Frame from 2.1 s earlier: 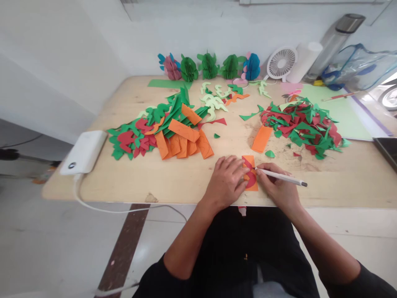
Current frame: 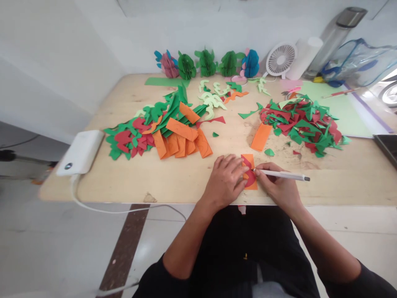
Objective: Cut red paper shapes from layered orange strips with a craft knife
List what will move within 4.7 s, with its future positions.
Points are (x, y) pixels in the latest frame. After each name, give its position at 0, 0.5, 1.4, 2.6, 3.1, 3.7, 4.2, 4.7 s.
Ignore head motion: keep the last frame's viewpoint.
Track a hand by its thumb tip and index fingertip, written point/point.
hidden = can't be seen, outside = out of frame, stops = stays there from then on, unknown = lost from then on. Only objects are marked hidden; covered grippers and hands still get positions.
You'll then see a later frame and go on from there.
white pen-style craft knife: (282, 175) (281, 175) (285, 182) (287, 191) (288, 193) (287, 196) (290, 196) (280, 200)
right hand: (256, 170)/(256, 173) (255, 171)/(255, 173) (259, 176)/(259, 177) (260, 182)/(261, 183) (261, 184)/(261, 186) (260, 186)/(260, 187) (263, 185)/(260, 183) (258, 186)/(252, 183)

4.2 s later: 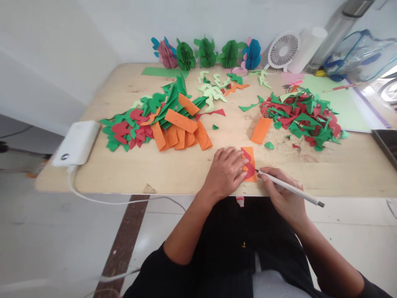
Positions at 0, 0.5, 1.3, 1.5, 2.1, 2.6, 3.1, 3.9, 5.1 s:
white pen-style craft knife: (289, 187) (279, 191) (281, 189) (280, 190) (279, 189) (281, 189) (284, 188) (289, 185) (273, 171)
right hand: (263, 176)/(259, 175) (258, 178)/(252, 175) (254, 182)/(253, 183) (254, 183)/(252, 184) (253, 182)/(251, 184) (255, 182)/(253, 183) (257, 180)/(256, 182) (263, 177)/(262, 179) (251, 166)/(249, 168)

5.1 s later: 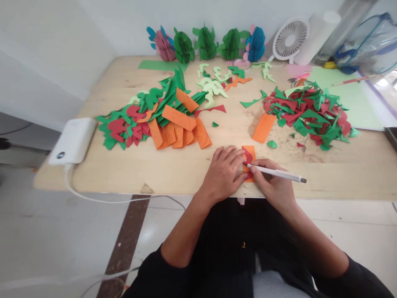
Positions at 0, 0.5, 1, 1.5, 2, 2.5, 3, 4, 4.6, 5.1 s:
white pen-style craft knife: (276, 173) (276, 172) (276, 174) (281, 176) (283, 178) (286, 182) (277, 188) (280, 170) stops
right hand: (252, 167)/(250, 169) (251, 167)/(250, 169) (252, 167)/(251, 169) (256, 169)/(255, 171) (257, 171)/(256, 173) (260, 172)/(256, 169) (258, 174)/(252, 169) (255, 170)/(254, 175) stops

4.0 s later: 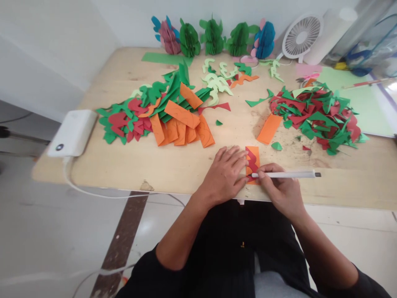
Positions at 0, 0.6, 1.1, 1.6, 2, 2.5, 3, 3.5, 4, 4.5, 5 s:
white pen-style craft knife: (285, 175) (283, 175) (285, 175) (289, 174) (291, 174) (289, 172) (294, 175) (271, 194) (267, 195) stops
left hand: (248, 177)/(248, 167) (247, 178)/(248, 167) (248, 178)/(248, 167) (247, 177)/(248, 167) (247, 178)/(248, 167) (247, 178)/(248, 167) (248, 178)/(248, 168) (247, 179)/(248, 168) (247, 168)/(248, 164) stops
right hand: (259, 172)/(257, 177) (258, 173)/(256, 177) (260, 172)/(257, 177) (263, 171)/(261, 175) (265, 170)/(263, 174) (263, 168)/(261, 171) (266, 169)/(261, 166) (261, 178)/(253, 170) (260, 180)/(252, 169) (261, 180)/(254, 166) (261, 179)/(254, 166)

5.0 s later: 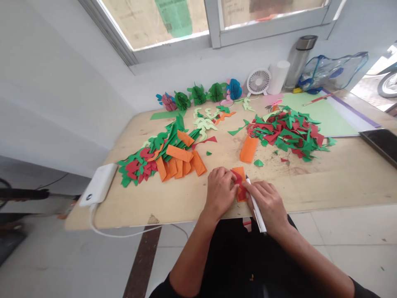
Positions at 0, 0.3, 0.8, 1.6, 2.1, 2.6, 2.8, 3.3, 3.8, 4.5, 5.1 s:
red wavy paper template: (239, 185) (239, 190) (239, 191) (238, 192) (241, 195) (241, 185) (239, 184) (238, 181) stops
left hand: (236, 185)/(236, 184) (233, 185)/(232, 186) (238, 162)/(237, 161) (228, 183)/(231, 181) (227, 185)/(226, 189) (229, 175)/(232, 176) (232, 170)/(236, 172) (230, 183)/(232, 181) (236, 196)/(236, 190) stops

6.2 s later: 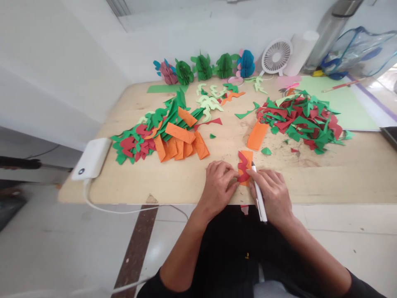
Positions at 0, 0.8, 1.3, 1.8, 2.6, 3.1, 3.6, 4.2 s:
left hand: (238, 181)/(239, 180) (239, 180)/(239, 173) (239, 179)/(239, 169) (239, 180)/(240, 170) (239, 180)/(240, 170) (239, 180)/(240, 170) (232, 180)/(236, 175) (238, 182)/(237, 178)

